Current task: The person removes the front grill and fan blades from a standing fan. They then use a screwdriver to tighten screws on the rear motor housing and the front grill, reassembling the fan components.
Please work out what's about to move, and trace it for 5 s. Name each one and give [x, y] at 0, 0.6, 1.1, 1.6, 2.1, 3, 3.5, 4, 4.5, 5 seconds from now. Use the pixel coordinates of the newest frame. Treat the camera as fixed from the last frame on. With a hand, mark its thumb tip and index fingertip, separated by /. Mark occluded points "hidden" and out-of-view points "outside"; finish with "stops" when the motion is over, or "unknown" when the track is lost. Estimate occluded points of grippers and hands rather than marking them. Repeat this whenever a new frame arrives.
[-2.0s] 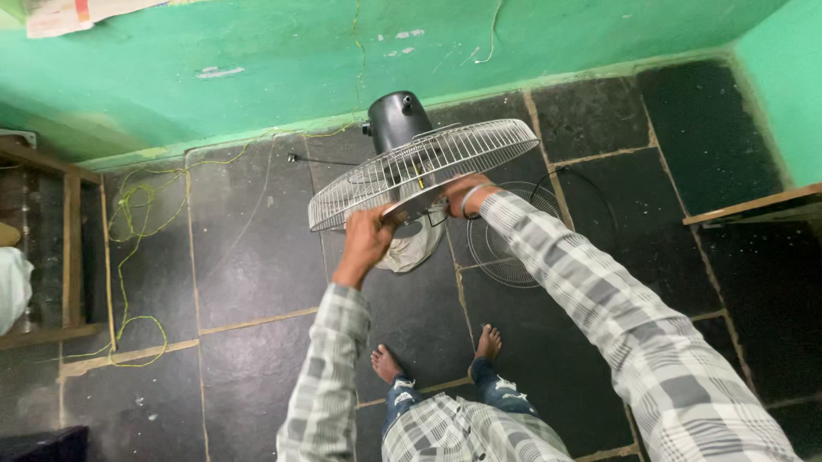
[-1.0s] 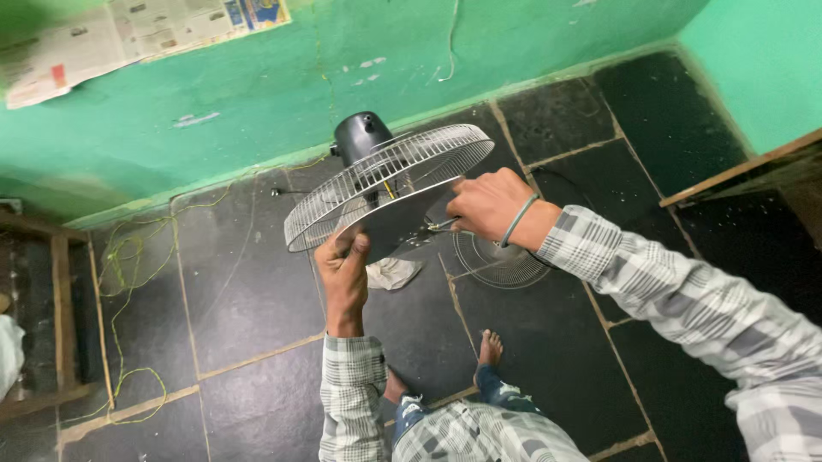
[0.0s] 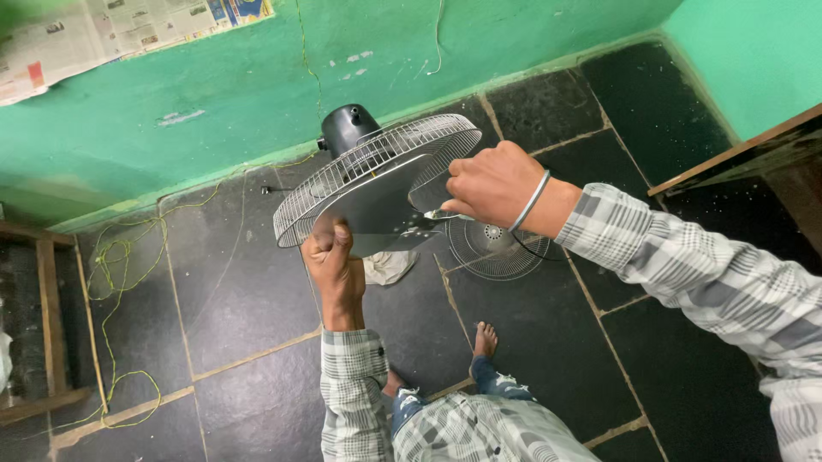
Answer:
three-blade metal fan propeller: [408, 223] [407, 229] [399, 237] [372, 288] [381, 349] [528, 365] [586, 371] [597, 356] [541, 303] [482, 238]
black-handled screwdriver: [447, 208] [452, 202] [446, 202] [446, 208] [457, 235] [546, 237] [559, 232] [657, 227] [540, 321] [468, 340]
left hand: [339, 229]/[331, 255] [341, 224]/[335, 248] [339, 217]/[343, 227] [328, 213]/[335, 218] [321, 220]/[331, 213] [372, 217]/[384, 205] [409, 214]/[416, 213] [416, 204]/[427, 200] [370, 183]/[379, 166] [351, 217]/[363, 210]
right hand: [449, 214]/[470, 194] [458, 216]/[458, 182] [443, 205]/[464, 179] [448, 218]/[470, 184] [463, 254]/[470, 211] [551, 261]/[548, 213] [572, 247]/[571, 225] [666, 234]/[678, 227] [526, 311]/[520, 316] [472, 334]/[461, 337]

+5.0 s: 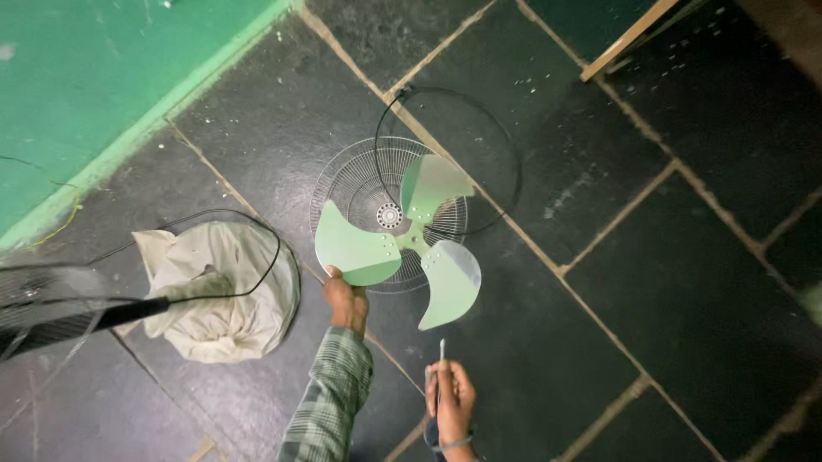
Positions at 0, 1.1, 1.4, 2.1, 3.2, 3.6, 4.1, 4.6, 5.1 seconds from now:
three-blade metal fan propeller: [408, 240] [459, 305] stops
black-handled screwdriver: [441, 372] [454, 295] [448, 299] [411, 267] [370, 248] [364, 233] [363, 226] [359, 224] [359, 221]
left hand: [328, 268]/[340, 261] [446, 327]/[447, 339] [431, 334]/[430, 345] [350, 241]/[324, 213] [305, 244]/[302, 230] [281, 205]/[287, 195] [300, 222]/[279, 207] [314, 227]/[297, 214] [318, 229]/[298, 213]
right hand: [443, 365]/[434, 370] [454, 286]/[449, 291] [445, 287]/[440, 291] [409, 253]/[400, 258] [370, 255]/[364, 237] [362, 237]/[359, 227] [363, 230]/[359, 223] stops

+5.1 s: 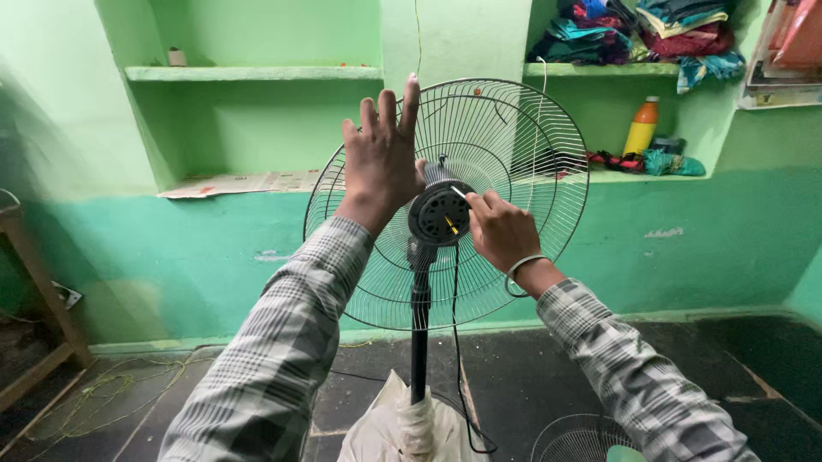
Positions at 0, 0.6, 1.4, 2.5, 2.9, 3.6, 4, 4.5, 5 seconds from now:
left hand: [417, 167]/[407, 74] [422, 165]/[410, 75] [424, 163]/[409, 73] [427, 167]/[410, 77] [429, 166]/[411, 75] [390, 125]/[421, 83] [411, 116]/[422, 83] [398, 110]/[414, 95] [398, 110]/[413, 94]
right hand: [471, 215]/[470, 196] [475, 212]/[475, 197] [471, 209]/[472, 196] [468, 209]/[471, 202] [465, 199]/[471, 198] [464, 202]/[484, 208] [468, 201]/[482, 195] [468, 203]/[477, 204] [463, 196]/[476, 207]

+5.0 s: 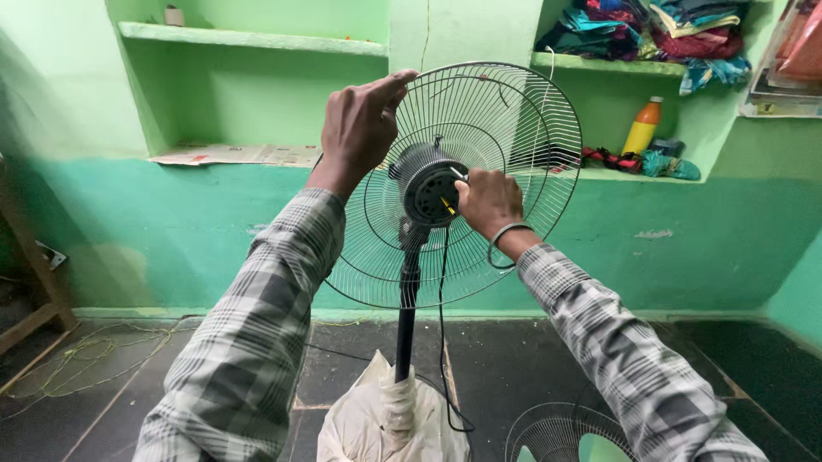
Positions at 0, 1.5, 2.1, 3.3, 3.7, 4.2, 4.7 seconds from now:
right hand: [459, 183]/[470, 194] [468, 188]/[487, 189] [464, 186]/[487, 184] [472, 177]/[494, 195] [467, 185]/[495, 179] [472, 179]/[495, 188] [465, 188]/[484, 183]

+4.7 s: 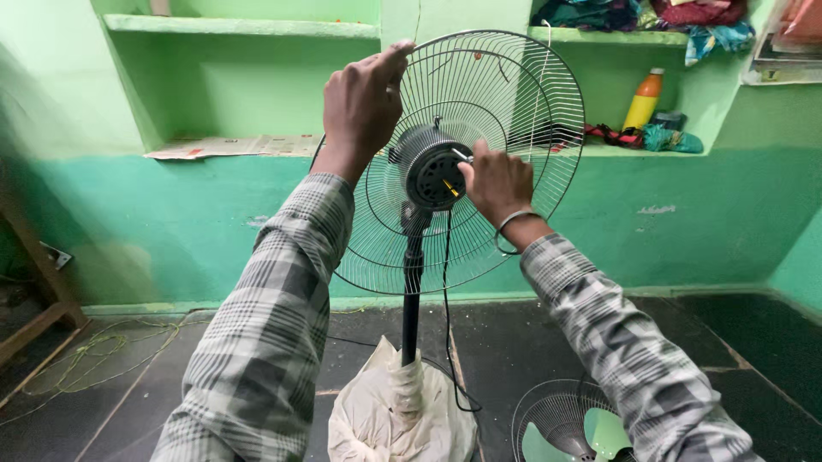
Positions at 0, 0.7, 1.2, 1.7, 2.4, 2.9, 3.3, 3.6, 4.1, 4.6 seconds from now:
right hand: [461, 168]/[480, 162] [467, 166]/[486, 175] [467, 164]/[487, 182] [469, 161]/[486, 182] [469, 164]/[486, 179] [461, 168]/[488, 180] [465, 165]/[483, 188] [462, 175]/[487, 172] [469, 163]/[490, 173] [460, 171]/[484, 168]

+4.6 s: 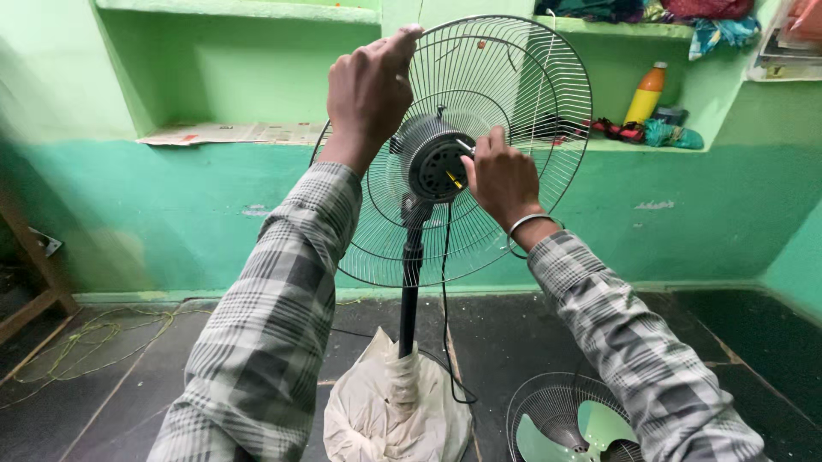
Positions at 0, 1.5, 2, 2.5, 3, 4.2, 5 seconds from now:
left hand: [407, 43]/[417, 28] [405, 46]/[417, 31] [405, 45]/[417, 32] [405, 42]/[414, 28] [452, 147]/[447, 128] [468, 151]/[463, 166] [469, 146]/[471, 166]
right hand: [463, 160]/[487, 157] [467, 164]/[482, 150] [467, 160]/[491, 158] [470, 155]/[485, 172] [460, 157]/[478, 152] [468, 163]/[479, 146] [471, 161]/[484, 174]

